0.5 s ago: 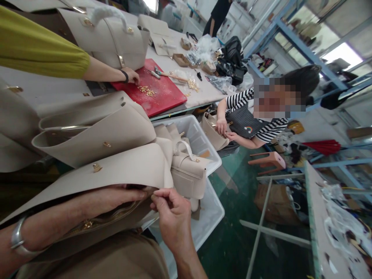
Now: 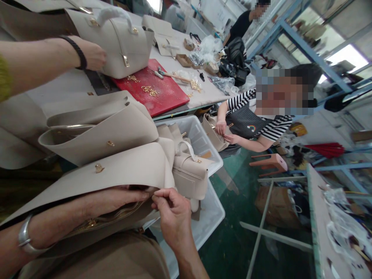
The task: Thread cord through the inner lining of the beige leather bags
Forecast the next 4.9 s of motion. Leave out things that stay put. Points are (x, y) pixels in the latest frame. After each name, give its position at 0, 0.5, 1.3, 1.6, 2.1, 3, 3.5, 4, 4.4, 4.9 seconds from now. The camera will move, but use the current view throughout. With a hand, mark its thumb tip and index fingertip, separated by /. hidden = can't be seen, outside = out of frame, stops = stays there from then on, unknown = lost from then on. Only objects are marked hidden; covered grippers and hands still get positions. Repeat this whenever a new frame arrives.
beige leather bag with zippered lining: (102, 198) (103, 196) (97, 195) (96, 194) (91, 195) (81, 193) (87, 191) (89, 191) (84, 189) (81, 201)
right hand: (156, 197)/(150, 198) (160, 195)/(160, 195) (163, 187)/(152, 169) (161, 186)/(149, 169) (152, 174)/(145, 164) (139, 172)/(145, 177) (149, 173)/(151, 175) (149, 175)/(151, 180) (147, 182)/(153, 194) (147, 192)/(151, 201)

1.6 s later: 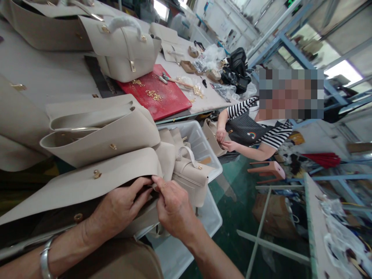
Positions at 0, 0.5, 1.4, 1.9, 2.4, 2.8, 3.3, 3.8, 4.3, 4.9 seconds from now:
beige leather bag with zippered lining: (98, 201) (93, 202) (84, 200) (89, 198) (92, 197) (88, 197) (83, 209) (82, 206) (88, 201) (91, 199)
left hand: (150, 190)/(153, 185) (146, 181)/(147, 183) (135, 184)/(133, 191) (137, 188)/(136, 185) (135, 194)/(143, 195) unknown
right hand: (163, 194)/(151, 176) (155, 182)/(148, 171) (143, 180)/(147, 184) (151, 180)/(153, 182) (151, 182)/(152, 187) (151, 191)/(156, 203) (150, 201)/(153, 210) (147, 200)/(151, 208) (149, 197)/(153, 203) (150, 195)/(150, 201)

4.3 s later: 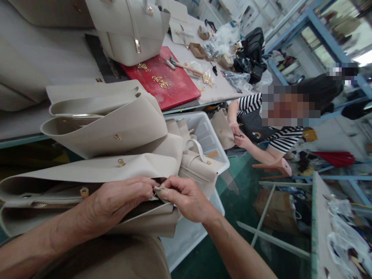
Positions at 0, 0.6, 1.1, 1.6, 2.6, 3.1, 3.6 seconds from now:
left hand: (145, 193)/(154, 201) (146, 190)/(154, 196) (143, 190)/(145, 197) (144, 196)/(145, 196) unknown
right hand: (159, 193)/(162, 199) (159, 191)/(159, 197) (158, 191)/(157, 197) (156, 191)/(153, 197) (155, 192)/(151, 198) (156, 197)/(150, 198) (157, 199)/(155, 198)

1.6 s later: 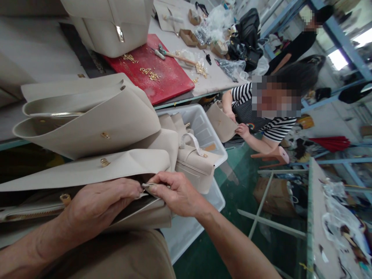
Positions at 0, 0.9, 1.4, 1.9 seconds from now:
right hand: (148, 189)/(146, 195) (148, 190)/(144, 196) (149, 195)/(144, 196) (150, 197)/(148, 196)

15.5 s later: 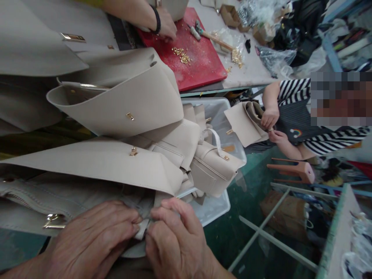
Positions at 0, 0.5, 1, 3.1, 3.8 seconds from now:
beige leather bag with zippered lining: (90, 195) (91, 192) (86, 195) (85, 195) (82, 201)
left hand: (124, 229)/(137, 233) (131, 219)/(139, 225) (126, 216)/(139, 206) (141, 218)/(140, 239) (139, 234)/(135, 248)
right hand: (151, 232)/(146, 231) (156, 217)/(150, 219) (160, 223)/(144, 222) (159, 218)/(154, 223) (160, 226)/(146, 229)

